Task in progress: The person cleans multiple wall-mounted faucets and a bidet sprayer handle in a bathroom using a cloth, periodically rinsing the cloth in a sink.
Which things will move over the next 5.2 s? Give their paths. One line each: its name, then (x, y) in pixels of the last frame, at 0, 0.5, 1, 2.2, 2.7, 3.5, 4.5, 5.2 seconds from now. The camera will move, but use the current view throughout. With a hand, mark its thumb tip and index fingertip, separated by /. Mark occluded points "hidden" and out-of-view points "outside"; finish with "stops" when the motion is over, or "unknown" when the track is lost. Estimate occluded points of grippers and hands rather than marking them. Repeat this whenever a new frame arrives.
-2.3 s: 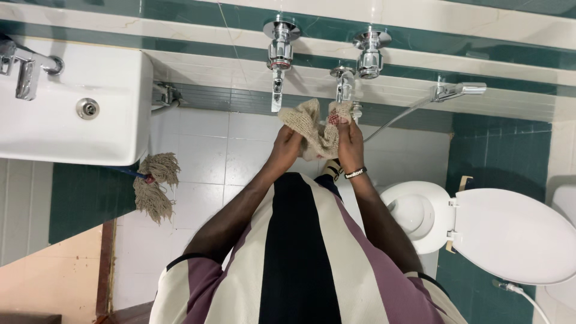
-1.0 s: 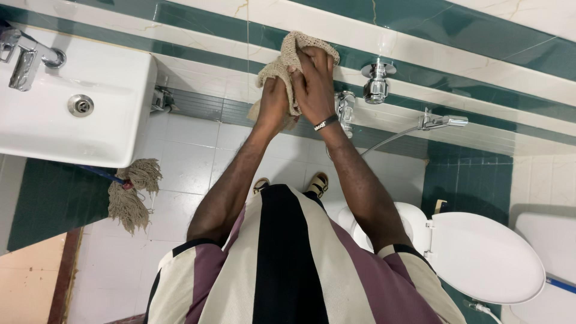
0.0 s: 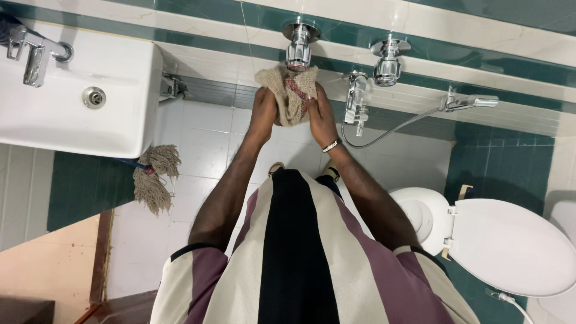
beige woven cloth with red patch: (290, 94) (292, 119) (289, 87) (287, 90) (296, 125) (443, 134) (493, 136) (481, 116)
chrome bidet sprayer with hose: (481, 102) (481, 102) (481, 102) (481, 102) (481, 102) (481, 102) (479, 80) (461, 94)
left hand: (272, 85)/(285, 90) (284, 92)/(291, 90) (288, 95)/(291, 94) (289, 103)/(288, 110) (279, 124)/(283, 123) (435, 166)/(439, 156) (454, 100)/(450, 82) (458, 131)/(472, 108)
right hand: (309, 98)/(308, 80) (307, 90)/(309, 74) (302, 94)/(306, 84) (295, 88)/(303, 81) (320, 122)/(315, 114) (471, 157)/(449, 130) (529, 152)/(515, 125) (454, 125)/(475, 112)

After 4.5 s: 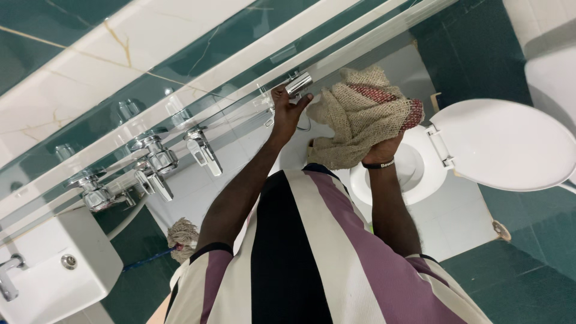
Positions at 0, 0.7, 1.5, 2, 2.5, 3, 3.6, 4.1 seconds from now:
beige woven cloth with red patch: (362, 115) (317, 122) (266, 145) (261, 162) (253, 170) (246, 186) (257, 174) (262, 180)
chrome bidet sprayer with hose: (298, 85) (264, 133) (214, 206) (222, 176) (219, 177) (184, 223) (140, 243) outside
left hand: (310, 97)/(299, 81) (299, 154)/(295, 127) (243, 192)/(238, 176) (236, 191)/(232, 188) (198, 227)/(192, 211) (215, 214)/(194, 200) (192, 215)/(178, 193) (96, 276)/(79, 264)
right hand: (406, 113)/(375, 93) (300, 144)/(307, 124) (274, 132)/(277, 146) (256, 168)/(255, 153) (242, 178)/(238, 168) (233, 200)/(222, 182) (242, 178)/(242, 166) (256, 181)/(254, 171)

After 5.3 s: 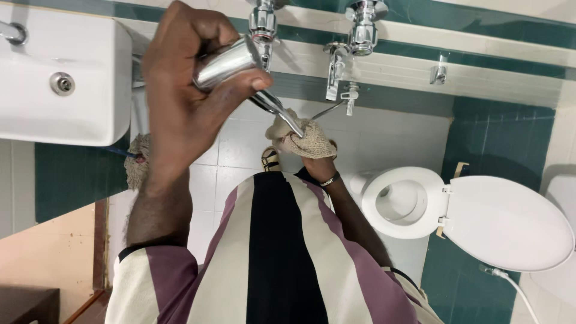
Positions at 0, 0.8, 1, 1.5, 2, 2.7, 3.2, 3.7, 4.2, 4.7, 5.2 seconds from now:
beige woven cloth with red patch: (304, 140) (314, 146) (310, 134) (316, 132) (324, 125) (402, 84) (357, 94) (380, 86) (395, 93) (367, 90) (381, 120)
chrome bidet sprayer with hose: (228, 65) (308, 112) (293, 90) (99, 75) (78, 135) (249, 98) (293, 95) (314, 89) (331, 93) (369, 89) (436, 67)
left hand: (270, 82)/(230, 58) (328, 134)/(319, 101) (323, 120)/(304, 77) (193, 94)/(150, 62) (183, 135)/(145, 112) (277, 103)/(259, 84) (317, 100)/(306, 82) (337, 96)/(324, 77) (355, 99)/(342, 84) (394, 99)/(381, 80) (458, 79)/(451, 56)
right hand: (298, 144)/(293, 132) (294, 142)/(297, 126) (295, 139)/(293, 127) (305, 135)/(305, 128) (326, 131)/(324, 129) (385, 79)/(389, 85) (385, 81)/(383, 84) (382, 78)/(381, 77) (379, 100)/(384, 90) (369, 99)/(372, 86) (356, 131)/(365, 118)

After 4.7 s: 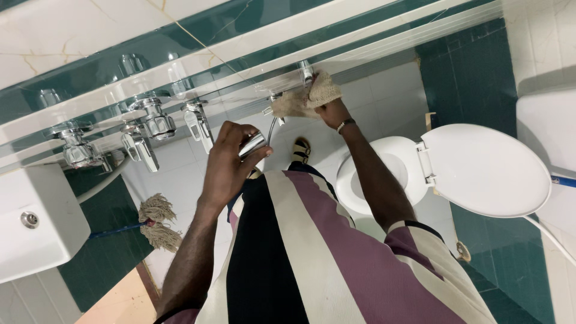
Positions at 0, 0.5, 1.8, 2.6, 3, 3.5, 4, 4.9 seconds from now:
beige woven cloth with red patch: (309, 96) (330, 125) (330, 102) (333, 134) (274, 112) (178, 73) (167, 51) (174, 62)
chrome bidet sprayer with hose: (252, 145) (315, 95) (332, 79) (313, 37) stops
left hand: (273, 151)/(258, 133) (332, 107)/(319, 84) (326, 90)/(334, 71) (290, 109)/(283, 91) (252, 150)/(243, 126) (128, 96)/(122, 79) (153, 76)/(141, 46) (154, 74)/(143, 51)
right hand: (314, 105)/(313, 91) (306, 147)/(314, 127) (315, 103)/(323, 110) (340, 130)/(334, 124) (293, 127)/(291, 110) (226, 61)/(239, 78) (162, 44)/(178, 31) (206, 45)/(213, 35)

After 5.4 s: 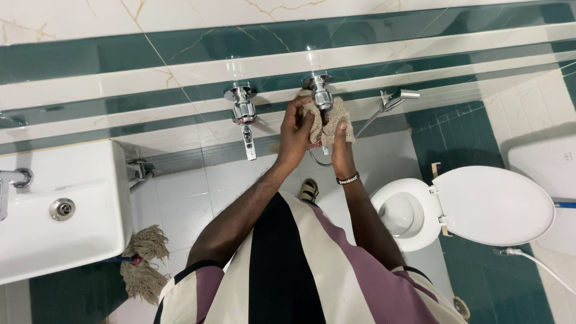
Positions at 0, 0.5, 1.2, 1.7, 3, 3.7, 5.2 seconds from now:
beige woven cloth with red patch: (327, 121) (325, 118) (328, 99) (329, 121) (314, 137) (314, 159) (259, 152)
left hand: (312, 116)/(311, 102) (320, 128)/(325, 109) (317, 113)/(316, 90) (311, 124)/(310, 102) (304, 140)/(301, 123) (300, 160)/(303, 151) (256, 164)/(249, 148)
right hand: (344, 125)/(335, 113) (334, 133)/(337, 112) (326, 105)/(324, 97) (341, 119)/(331, 112) (317, 140)/(315, 135) (308, 164)/(308, 156) (266, 166)/(262, 162)

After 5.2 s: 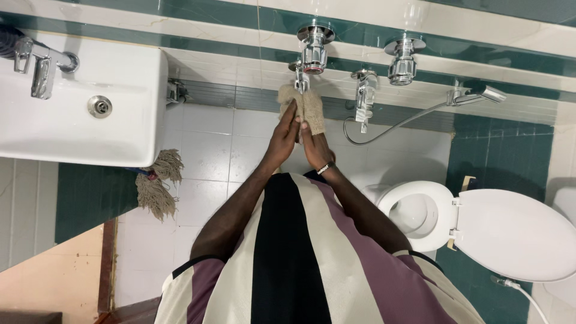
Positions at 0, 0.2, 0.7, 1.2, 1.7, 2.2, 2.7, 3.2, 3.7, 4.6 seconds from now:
beige woven cloth with red patch: (302, 106) (297, 114) (304, 111) (307, 104) (298, 103) (303, 106) (299, 122) (322, 64) (322, 61) (306, 131)
left hand: (297, 119)/(294, 99) (298, 119)/(295, 101) (289, 105)/(288, 89) (289, 96)/(290, 80) (286, 91)/(288, 73) (291, 95)/(292, 82) (271, 109)/(277, 107) (321, 67)/(326, 46) (310, 69)/(312, 43) (276, 117)/(282, 105)
right hand: (305, 124)/(299, 119) (304, 125)/(299, 124) (300, 120)/(300, 112) (302, 115)/(304, 114) (317, 90)/(305, 82) (298, 103)/(296, 98) (313, 123)/(309, 122) (352, 62)/(336, 52) (352, 61)/(330, 43) (350, 123)/(328, 114)

